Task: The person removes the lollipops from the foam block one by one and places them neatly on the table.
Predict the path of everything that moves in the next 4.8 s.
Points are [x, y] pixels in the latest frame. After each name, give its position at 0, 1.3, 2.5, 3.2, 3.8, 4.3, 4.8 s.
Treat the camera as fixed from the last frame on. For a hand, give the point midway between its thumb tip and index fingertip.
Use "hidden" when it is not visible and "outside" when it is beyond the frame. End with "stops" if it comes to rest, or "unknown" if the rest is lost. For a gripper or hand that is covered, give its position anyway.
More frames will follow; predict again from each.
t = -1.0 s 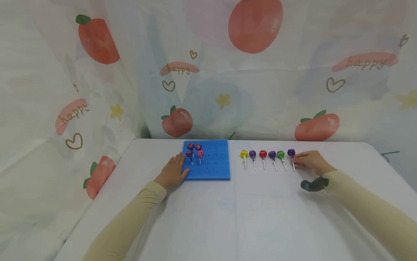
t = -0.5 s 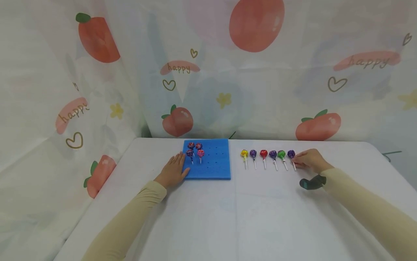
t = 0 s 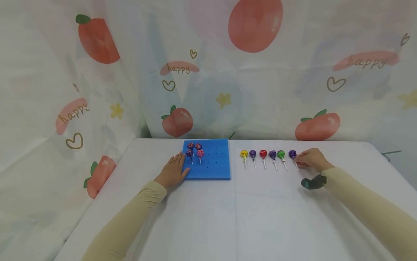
right hand: [302, 160] [304, 156] [236, 148] [212, 154] [206, 158] stops

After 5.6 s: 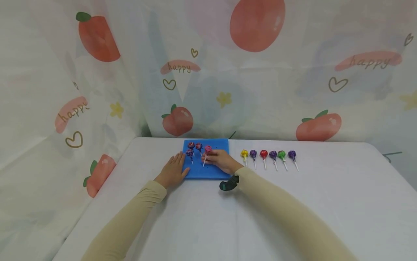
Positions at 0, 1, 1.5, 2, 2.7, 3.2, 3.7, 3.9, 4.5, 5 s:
pink lollipop: [208, 152] [283, 146] [308, 145] [306, 152] [303, 157] stops
right hand: [212, 155] [286, 151] [313, 149] [314, 157] [310, 160] [312, 161] stops

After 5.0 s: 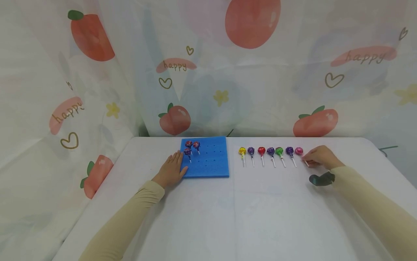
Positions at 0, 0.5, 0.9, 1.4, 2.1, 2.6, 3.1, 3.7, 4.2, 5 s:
right hand: [309, 160] [309, 160] [311, 159] [310, 159] [312, 151] [286, 139] [244, 141] [214, 145] [206, 149] [204, 150]

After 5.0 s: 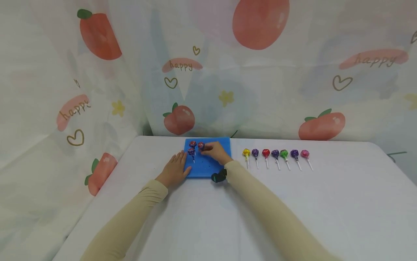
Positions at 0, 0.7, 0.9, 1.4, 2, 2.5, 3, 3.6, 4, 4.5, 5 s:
purple and red lollipop: [201, 147] [204, 145] [207, 142] [211, 144] [224, 151] [251, 156] [288, 152] [318, 151] [320, 155] stops
right hand: [208, 151] [209, 148] [211, 145] [214, 149] [229, 156] [258, 163] [296, 159] [324, 157] [327, 159] stops

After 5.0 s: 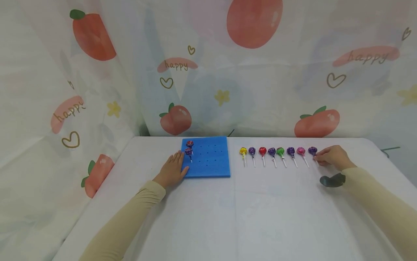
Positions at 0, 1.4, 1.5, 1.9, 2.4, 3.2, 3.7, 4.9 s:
right hand: [322, 158] [322, 151] [318, 148] [279, 140] [228, 147] [204, 155] [198, 156] [198, 157]

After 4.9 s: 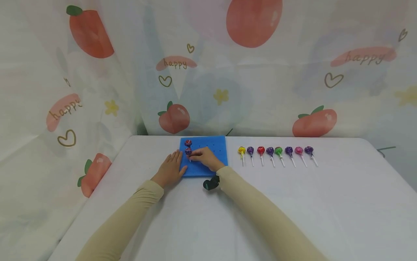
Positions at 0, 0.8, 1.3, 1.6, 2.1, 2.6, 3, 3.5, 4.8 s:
purple and red lollipop: [189, 154] [192, 151] [194, 149] [195, 148] [200, 150] [209, 149] [217, 146] [229, 143] [264, 141]
right hand: [197, 157] [198, 154] [200, 152] [201, 151] [206, 153] [216, 152] [224, 149] [236, 147] [269, 147]

